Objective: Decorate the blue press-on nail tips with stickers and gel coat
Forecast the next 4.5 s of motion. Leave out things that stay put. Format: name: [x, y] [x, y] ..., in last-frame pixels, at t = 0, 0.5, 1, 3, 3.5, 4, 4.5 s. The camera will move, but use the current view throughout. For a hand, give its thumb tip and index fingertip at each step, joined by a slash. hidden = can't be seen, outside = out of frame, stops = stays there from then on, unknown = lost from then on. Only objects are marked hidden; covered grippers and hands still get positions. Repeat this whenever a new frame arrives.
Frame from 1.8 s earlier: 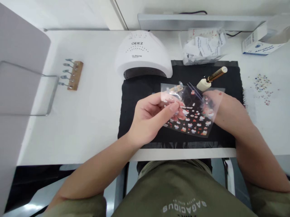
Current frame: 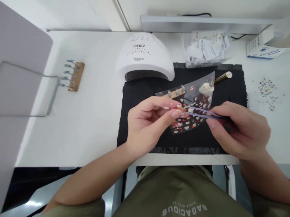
clear nail sticker sheet: [189, 104] [203, 113] [194, 117] [196, 108] [211, 111] [197, 107] [197, 103]
purple tweezers: [206, 114] [252, 134] [226, 129] hidden [253, 156] [217, 108] [207, 112]
left hand: [184, 110]/[176, 109] [196, 121]/[191, 119] [197, 121]/[192, 118] [191, 126]/[206, 130] [193, 123]/[202, 125] [187, 115]/[189, 114] [182, 113]/[189, 114]
right hand: [207, 120]/[208, 122] [200, 123]/[201, 122] [195, 123]/[190, 114] unknown

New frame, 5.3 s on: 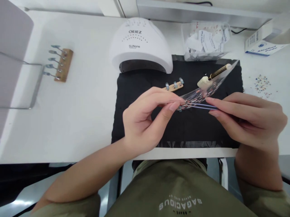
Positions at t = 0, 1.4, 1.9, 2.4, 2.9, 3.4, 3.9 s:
clear nail sticker sheet: [202, 92] [201, 92] [134, 107] [93, 116] [99, 116] stops
purple tweezers: [206, 107] [205, 107] [227, 96] [208, 96] [208, 96] [208, 97] [201, 101]
small red and white sticker: hidden hidden [203, 87] [188, 86] [189, 85] [188, 87] [181, 94]
right hand: [210, 112]/[205, 101] [211, 111]/[203, 108] [224, 103]/[226, 101] [213, 100]/[210, 107] [209, 99]/[209, 106] [212, 101]/[210, 107] [206, 105]/[204, 111]

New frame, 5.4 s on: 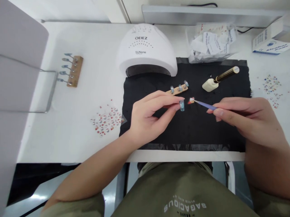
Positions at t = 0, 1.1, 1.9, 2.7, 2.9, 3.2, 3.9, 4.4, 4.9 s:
purple tweezers: [211, 107] [205, 111] [204, 111] [203, 112] [203, 112] [205, 111] [204, 111] [203, 110] [208, 104]
small red and white sticker: [191, 101] [185, 106] [184, 106] [182, 106] [182, 106] [185, 108] [182, 107] [182, 106] [183, 105]
left hand: [179, 106]/[187, 105] [177, 109]/[192, 104] [181, 109]/[194, 106] [184, 110]/[191, 106] [183, 111]/[191, 105] [182, 110]/[190, 106] [183, 111]/[189, 105] [181, 109]/[186, 105] [179, 109]/[184, 103]
right hand: [210, 111]/[208, 114] [206, 116]/[205, 119] [204, 116]/[204, 119] [203, 117]/[199, 117] [204, 116]/[201, 117] [204, 115]/[205, 118] [205, 115]/[205, 114] [204, 117]/[202, 109] [208, 107]/[210, 107]

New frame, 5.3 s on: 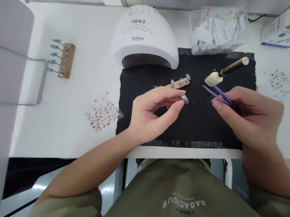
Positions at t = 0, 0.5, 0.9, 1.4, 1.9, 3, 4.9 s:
purple tweezers: [219, 96] [240, 103] [221, 111] [222, 110] [239, 108] [230, 123] [227, 83]
small red and white sticker: [184, 98] [193, 109] [194, 112] [195, 116] [195, 113] [195, 115] [191, 110]
blue nail tip on metal holder: [184, 99] [193, 109] [194, 112] [194, 116] [195, 113] [195, 115] [191, 110]
left hand: [183, 104]/[190, 97] [189, 108]/[197, 111] [190, 113]/[197, 115] [191, 116]/[197, 121] [190, 114]/[196, 119] [186, 113]/[193, 116] [188, 114]/[189, 117]
right hand: [213, 103]/[214, 108] [203, 113]/[202, 109] [196, 115]/[191, 116] [196, 117]/[193, 118] [202, 115]/[195, 111] [196, 119]/[193, 115] [219, 97]/[206, 100]

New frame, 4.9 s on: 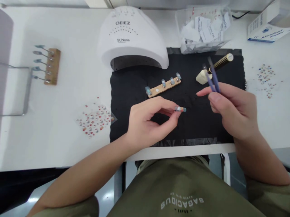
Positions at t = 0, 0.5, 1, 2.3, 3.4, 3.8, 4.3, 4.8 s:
purple tweezers: [214, 80] [197, 103] [198, 101] stops
gold gel polish brush cap: [222, 62] [222, 62] [222, 62] [220, 63] [219, 63] [220, 63] [223, 62] [258, 55]
right hand: [207, 94]/[197, 98] [195, 107]/[209, 111] [195, 107]/[190, 102] [211, 67]/[219, 60] [217, 66]/[213, 60] [218, 66]/[213, 59] [218, 66]/[215, 60] [268, 53]/[249, 57]

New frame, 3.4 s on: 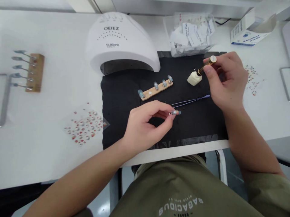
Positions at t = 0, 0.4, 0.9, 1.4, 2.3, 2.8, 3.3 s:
small red and white sticker: [176, 112] [177, 113] [177, 113] [176, 111] [170, 106] [170, 107] [171, 105]
blue nail tip on metal holder: [176, 112] [177, 113] [177, 113] [176, 111] [170, 106] [170, 107] [171, 105]
gold gel polish brush cap: [207, 65] [208, 65] [210, 64] [238, 57] [210, 94] [206, 94] [208, 92]
left hand: [172, 114]/[176, 116] [172, 114]/[175, 117] [172, 115]/[176, 116] [172, 114]/[175, 114] [168, 105]/[176, 103] stops
right hand: [205, 68]/[201, 63] [205, 68]/[201, 62] [206, 68]/[202, 63] [246, 56]/[231, 59] [210, 94]/[208, 89] [204, 96]/[203, 88] [206, 93]/[206, 86]

